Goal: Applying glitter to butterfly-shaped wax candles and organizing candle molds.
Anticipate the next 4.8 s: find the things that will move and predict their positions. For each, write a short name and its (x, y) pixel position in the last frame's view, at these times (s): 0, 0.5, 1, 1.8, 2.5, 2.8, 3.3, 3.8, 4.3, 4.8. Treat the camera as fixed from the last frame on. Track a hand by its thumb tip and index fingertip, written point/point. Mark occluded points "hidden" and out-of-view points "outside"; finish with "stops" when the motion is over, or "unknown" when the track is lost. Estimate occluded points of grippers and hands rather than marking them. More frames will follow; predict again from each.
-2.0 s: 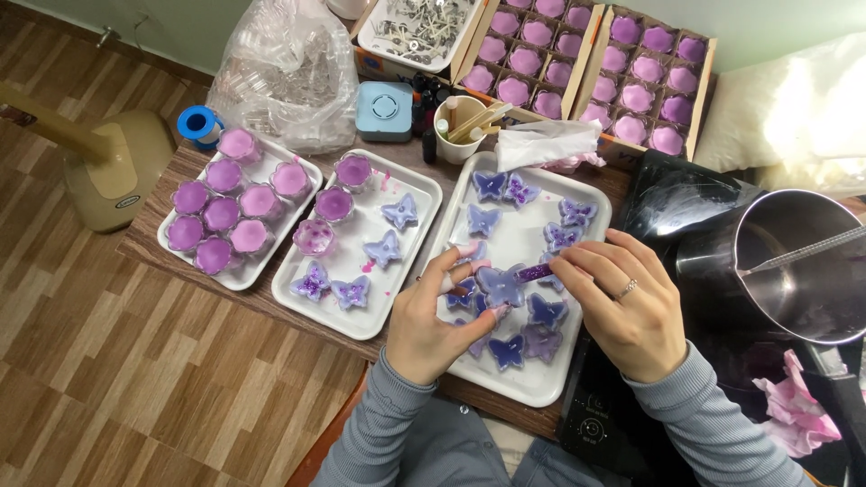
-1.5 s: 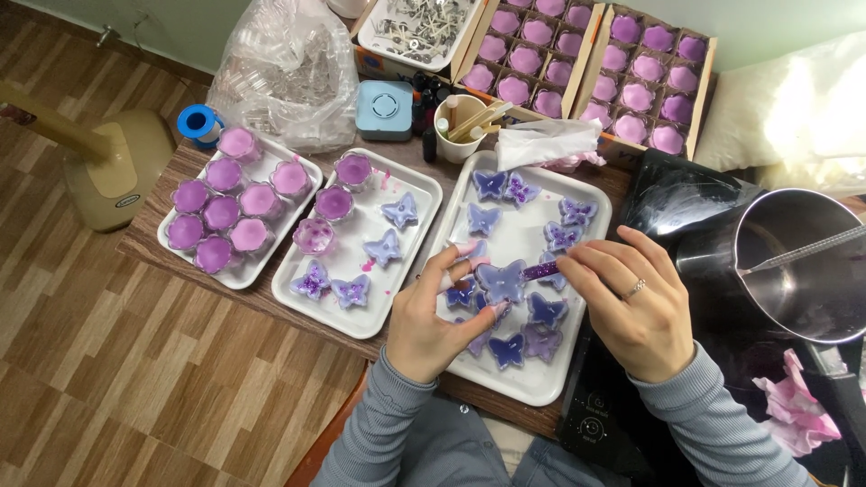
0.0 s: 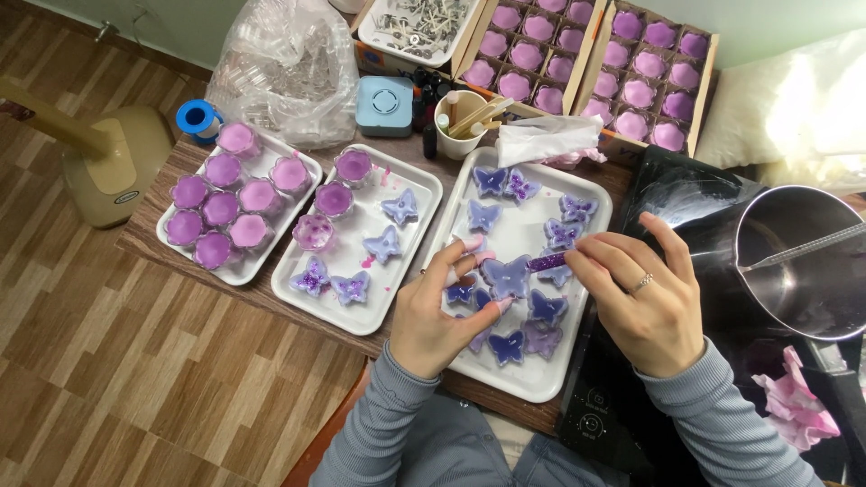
purple glitter vial: (547, 262) (544, 275) (541, 278) (554, 266) (544, 266) (537, 268) (545, 265) (536, 265) (539, 272) (536, 277)
right hand: (589, 266)/(571, 252) (585, 278)/(567, 263) (580, 281)/(566, 268) (598, 266)/(580, 258) (590, 267)/(570, 259) (584, 269)/(563, 259) (590, 265)/(573, 258) (583, 267)/(561, 256) (578, 274)/(563, 264) (574, 282)/(561, 272)

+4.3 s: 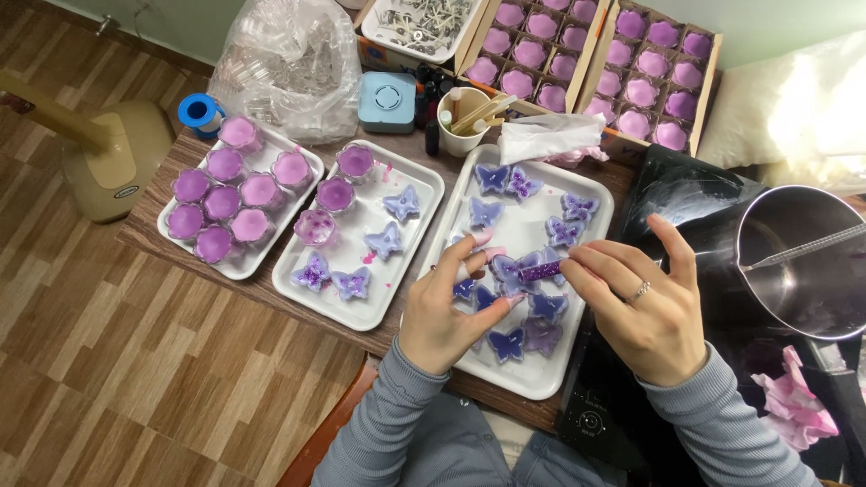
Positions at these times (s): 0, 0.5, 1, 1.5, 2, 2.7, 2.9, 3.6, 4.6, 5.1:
purple glitter vial: (541, 271) (539, 276) (545, 272) (549, 267) (561, 264) (622, 240) (623, 240) (633, 248) (619, 249) (618, 250)
lavender butterfly candle: (514, 273) (513, 269) (510, 269) (511, 271) (516, 272) (533, 243) (534, 236) (529, 224) stops
left hand: (516, 299)/(478, 232) (514, 297)/(474, 232) (512, 297)/(473, 229) (515, 299)/(477, 233) (515, 300)/(493, 242) (528, 264)/(519, 221) (529, 255)/(524, 215) (509, 241)/(513, 213) (514, 293)/(513, 267) (516, 285)/(513, 255)
right hand: (581, 273)/(566, 263) (577, 281)/(564, 271) (587, 273)/(573, 266) (597, 267)/(577, 259) (598, 259)/(589, 256) (613, 265)/(620, 236) (614, 264)/(621, 238) (623, 269)/(631, 245) (609, 271)/(617, 247) (608, 272)/(615, 246)

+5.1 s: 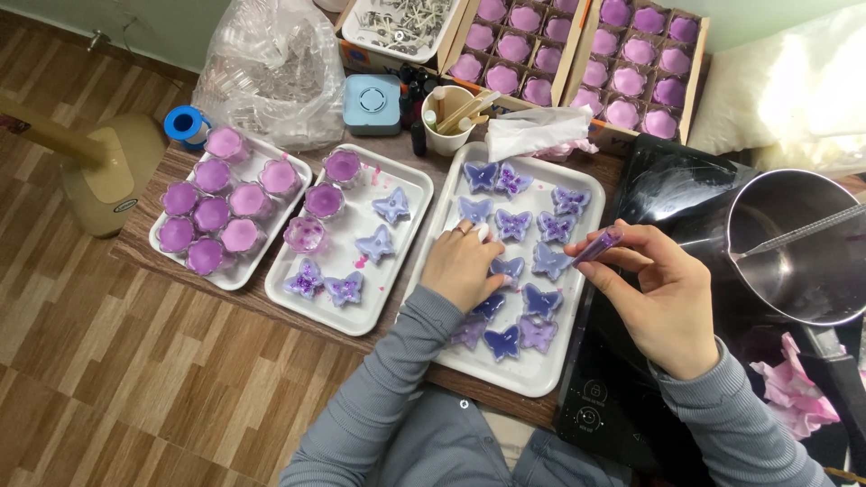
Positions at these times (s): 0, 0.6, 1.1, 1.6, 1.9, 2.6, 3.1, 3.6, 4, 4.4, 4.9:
purple glitter vial: (597, 246) (594, 244) (594, 246) (577, 251) (560, 264) (542, 268) (542, 268) (543, 269) (547, 264) (552, 257) (553, 264)
lavender butterfly candle: (506, 271) (508, 271) (513, 268) (522, 271) (525, 283) (518, 282) (517, 280) (510, 269) stops
left hand: (503, 284)/(498, 253) (498, 293)/(491, 265) (507, 289)/(504, 233) (514, 296)/(498, 219) (517, 308)/(499, 229) (515, 307)/(489, 230) (515, 305)/(487, 229) (512, 297)/(476, 221) stops
right hand: (588, 268)/(593, 242) (586, 266)/(590, 242) (588, 266)/(593, 240) (584, 262)/(584, 242) (585, 259)/(581, 245) (584, 265)/(565, 256) (587, 264)/(565, 256) (589, 268)/(566, 260) (592, 262)/(573, 257) (595, 254)/(577, 250) (597, 260)/(580, 259)

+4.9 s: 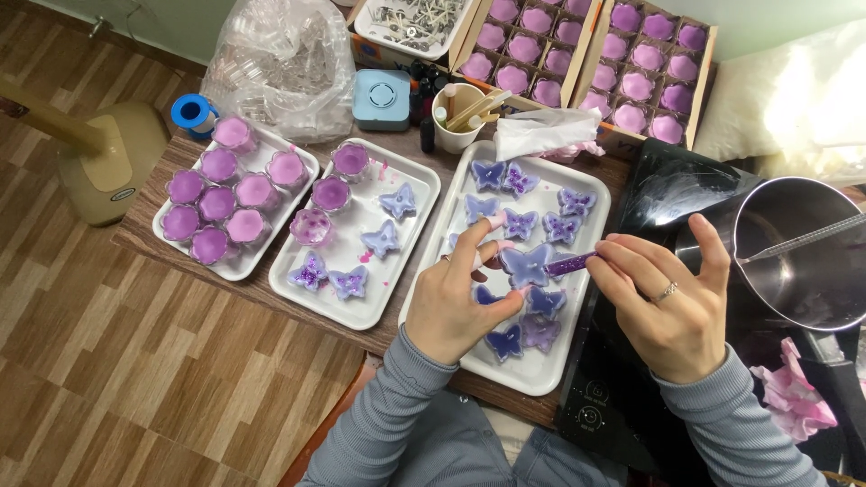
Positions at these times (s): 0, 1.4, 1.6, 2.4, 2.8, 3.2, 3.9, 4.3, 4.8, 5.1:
purple glitter vial: (568, 265) (570, 251) (567, 254) (549, 258) (546, 257) (547, 259) (547, 268) (549, 264) (551, 257) (557, 255)
right hand: (613, 262)/(596, 261) (615, 248)/(598, 248) (610, 249)/(596, 249) (593, 255)/(577, 251) (590, 255)/(573, 249) (591, 258)/(574, 251) (587, 268)/(572, 262) (591, 264)/(577, 259) (594, 256)/(578, 252) (600, 252)/(584, 250)

